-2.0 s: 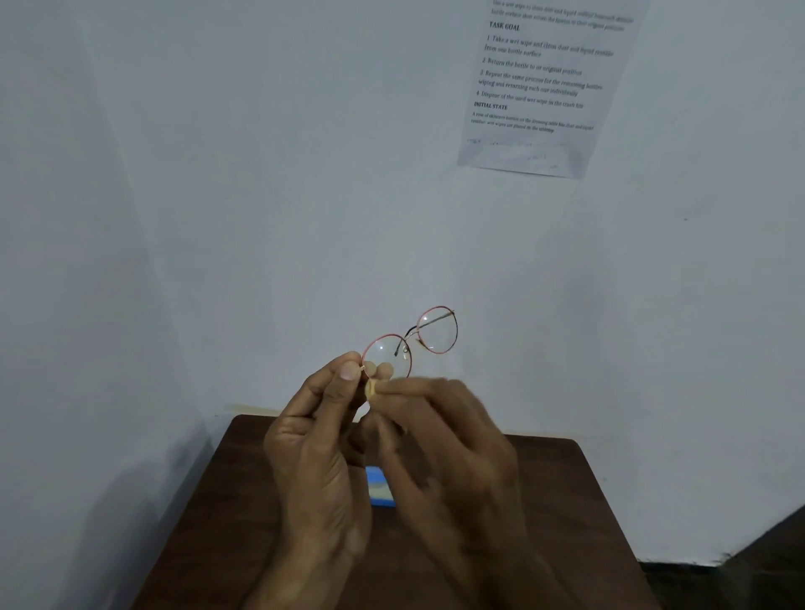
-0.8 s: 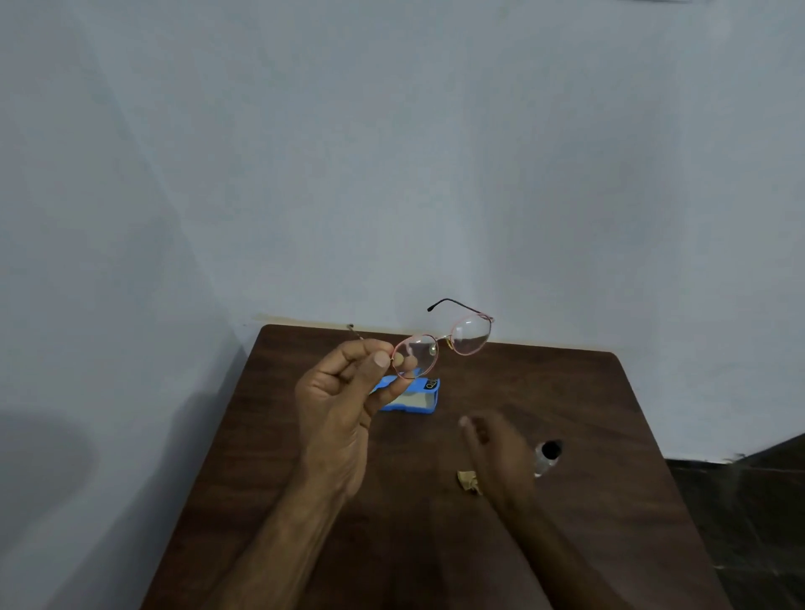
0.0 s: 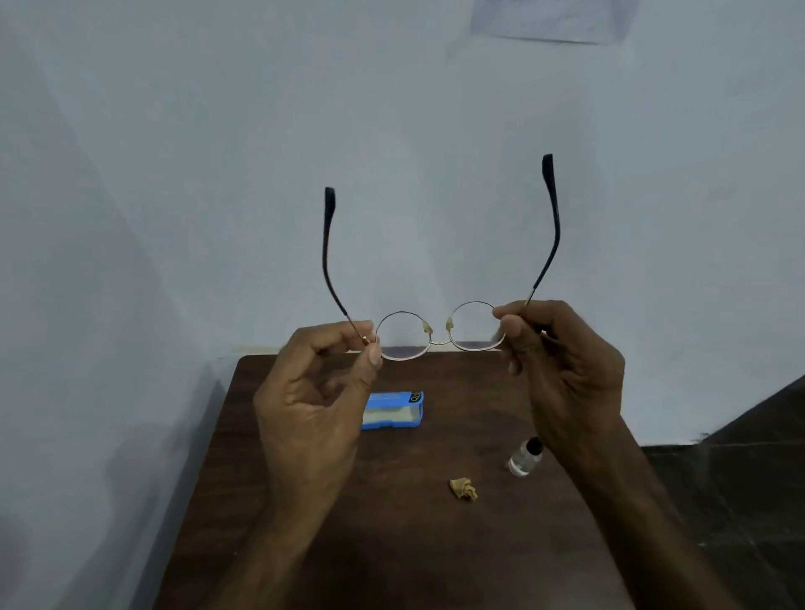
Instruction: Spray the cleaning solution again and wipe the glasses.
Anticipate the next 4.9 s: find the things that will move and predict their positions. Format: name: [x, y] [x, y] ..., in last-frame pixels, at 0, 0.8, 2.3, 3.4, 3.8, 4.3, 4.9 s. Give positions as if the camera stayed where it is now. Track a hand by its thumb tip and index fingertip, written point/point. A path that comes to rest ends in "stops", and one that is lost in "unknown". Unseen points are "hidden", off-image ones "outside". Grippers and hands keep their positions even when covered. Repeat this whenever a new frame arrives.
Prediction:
round metal-framed glasses: [439, 341] [491, 379] [471, 364] [414, 363] [406, 362] [409, 361] [434, 375]
small clear spray bottle with black nozzle: [526, 457] [526, 457] [592, 399] [457, 383] [387, 400] [377, 422] [527, 452]
left hand: [370, 348]/[358, 325] [440, 391]/[430, 379] [422, 376]/[407, 358] [368, 378]/[349, 353] [368, 376]/[352, 355] [365, 376]/[351, 354] [388, 391]/[379, 378]
right hand: [513, 316]/[502, 315] [585, 381]/[586, 356] [532, 388]/[530, 319] [460, 378]/[464, 319] [408, 390]/[405, 337] [417, 408]/[409, 353] [502, 448]/[524, 431]

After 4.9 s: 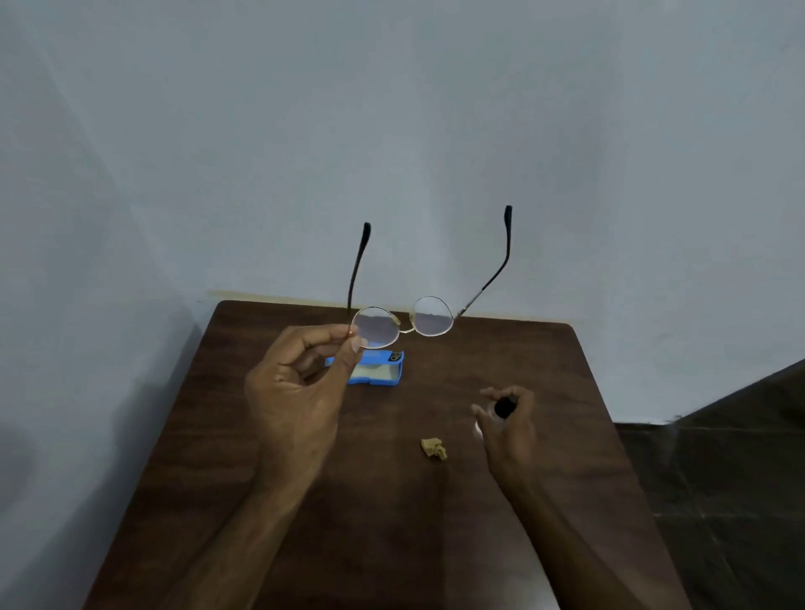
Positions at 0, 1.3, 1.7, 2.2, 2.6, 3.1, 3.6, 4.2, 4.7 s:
round metal-framed glasses: [406, 330] [402, 371] [380, 359] [389, 336] [392, 320] [391, 312] [389, 303] [411, 287] [495, 284]
yellow wiping cloth: [434, 449] [428, 448] [415, 411] [409, 312] [416, 304] [409, 281] [420, 288] [426, 296] [511, 248]
left hand: [356, 342]/[347, 327] [352, 381]/[345, 368] [336, 367]/[324, 352] [348, 361]/[339, 346] [349, 343]/[340, 329] [337, 329]/[330, 322] [341, 329]/[333, 316] [369, 320]/[353, 306] [448, 313]/[435, 301]
right hand: [475, 412]/[499, 397] [433, 455]/[426, 445] [425, 424]/[418, 407] [424, 333]/[418, 325] [426, 320]/[430, 323] [424, 305]/[416, 277] [431, 308]/[430, 294] [437, 305]/[441, 296] [521, 261]/[521, 238]

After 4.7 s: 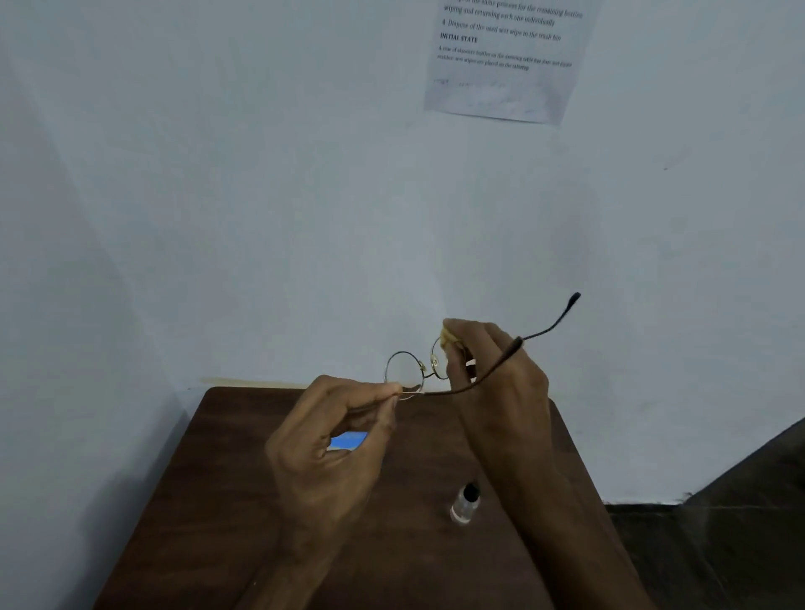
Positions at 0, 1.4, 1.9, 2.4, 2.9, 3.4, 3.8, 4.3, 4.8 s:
round metal-framed glasses: [428, 372] hidden hidden [507, 396] [488, 382] [445, 374] [390, 375] [345, 378] [341, 378]
yellow wiping cloth: [447, 340] hidden [469, 384] [483, 381] [468, 409] [429, 391] [364, 358] [326, 357] [326, 398]

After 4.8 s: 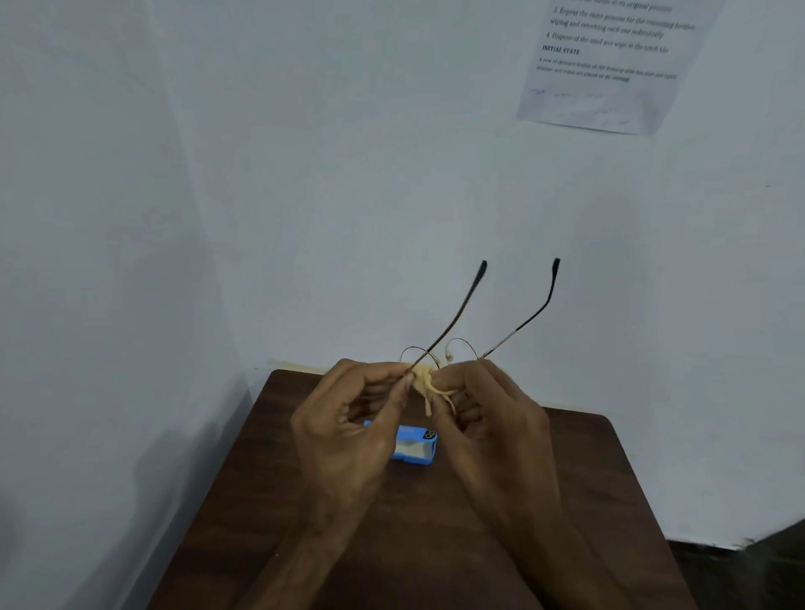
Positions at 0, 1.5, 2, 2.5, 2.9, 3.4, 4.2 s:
round metal-framed glasses: [443, 365] [430, 314] [445, 326] [448, 339] [449, 333] [446, 337] [436, 322]
yellow wiping cloth: [426, 382] [431, 327] [434, 326] [445, 353] [441, 354] [452, 343] [441, 327]
left hand: [410, 383]/[393, 368] [402, 353]/[394, 333] [419, 354]/[401, 345] [422, 361]/[412, 341] [422, 355]/[406, 338] [414, 359]/[397, 338] [398, 343]/[382, 329]
right hand: [433, 399]/[442, 390] [433, 328]/[443, 321] [435, 326]/[434, 316] [446, 348]/[430, 341] [449, 368]/[448, 346] [455, 361]/[457, 335] [451, 341]/[452, 323]

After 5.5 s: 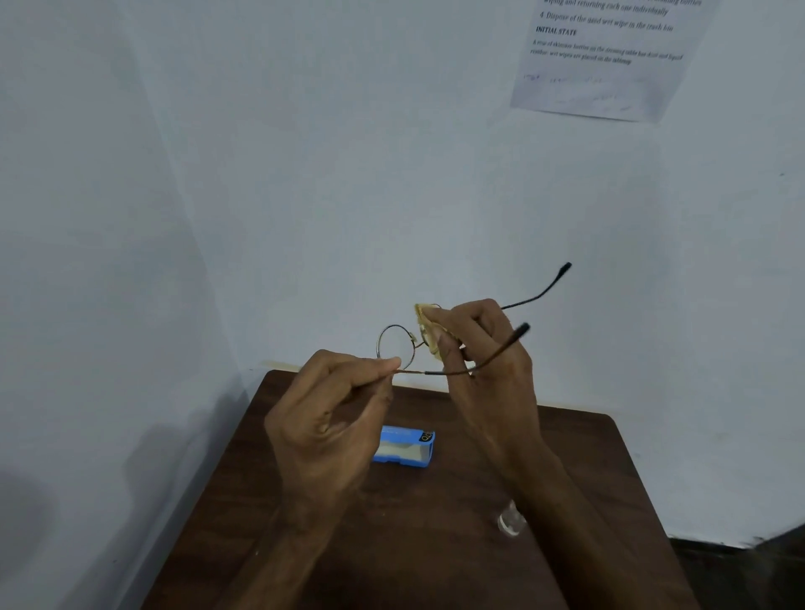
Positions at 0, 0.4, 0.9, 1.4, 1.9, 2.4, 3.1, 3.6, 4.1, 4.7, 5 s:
round metal-framed glasses: [420, 343] [418, 356] [411, 356] [409, 347] [404, 347] [406, 360] [407, 363] [407, 367] [435, 337] [432, 319] [435, 327]
yellow wiping cloth: [428, 327] [436, 333] [427, 361] [434, 345] [438, 331] [425, 357] [423, 372] [421, 361] [396, 373] [440, 355] [451, 342]
left hand: [385, 375]/[369, 356] [386, 393]/[372, 376] [380, 391]/[369, 364] [370, 370]/[354, 352] [362, 371]/[352, 352] [371, 373]/[363, 359] [361, 379]/[361, 365] [371, 376]/[377, 366] [384, 370]/[397, 362] [393, 373]/[406, 362] [392, 381]/[406, 369]
right hand: [446, 328]/[437, 308] [442, 332]/[442, 319] [430, 374]/[434, 354] [445, 362]/[441, 339] [452, 348]/[445, 325] [436, 364]/[429, 353] [430, 372]/[417, 360] [427, 363]/[421, 349] [410, 389]/[408, 371] [442, 354]/[449, 342] [461, 337]/[470, 324]

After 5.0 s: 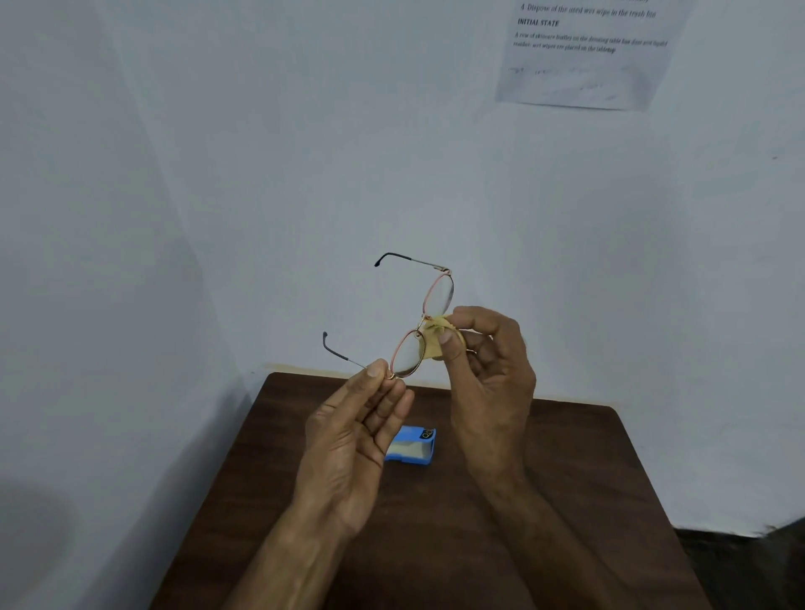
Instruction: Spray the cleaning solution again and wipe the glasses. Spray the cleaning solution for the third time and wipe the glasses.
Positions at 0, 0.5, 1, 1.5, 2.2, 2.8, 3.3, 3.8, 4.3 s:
round metal-framed glasses: [423, 323] [417, 337] [412, 335] [410, 338] [438, 423] [450, 435] [441, 424] [444, 474] [469, 472]
yellow wiping cloth: [435, 337] [449, 315] [434, 325] [402, 388] [455, 557] [471, 561] stops
left hand: [381, 378]/[395, 366] [374, 389]/[386, 377] [371, 389]/[381, 376] [374, 380]/[380, 371] [392, 444]/[391, 432] [400, 447]/[393, 434] [389, 432]/[376, 410] [463, 479]/[435, 464] [482, 492]/[471, 466]
right hand: [450, 332]/[458, 319] [459, 317]/[465, 310] [435, 332]/[442, 322] [412, 395]/[410, 390] [456, 549]/[457, 554] [517, 431]/[512, 409] [506, 411]/[496, 421] [498, 440]/[494, 446] [528, 440]/[519, 454]

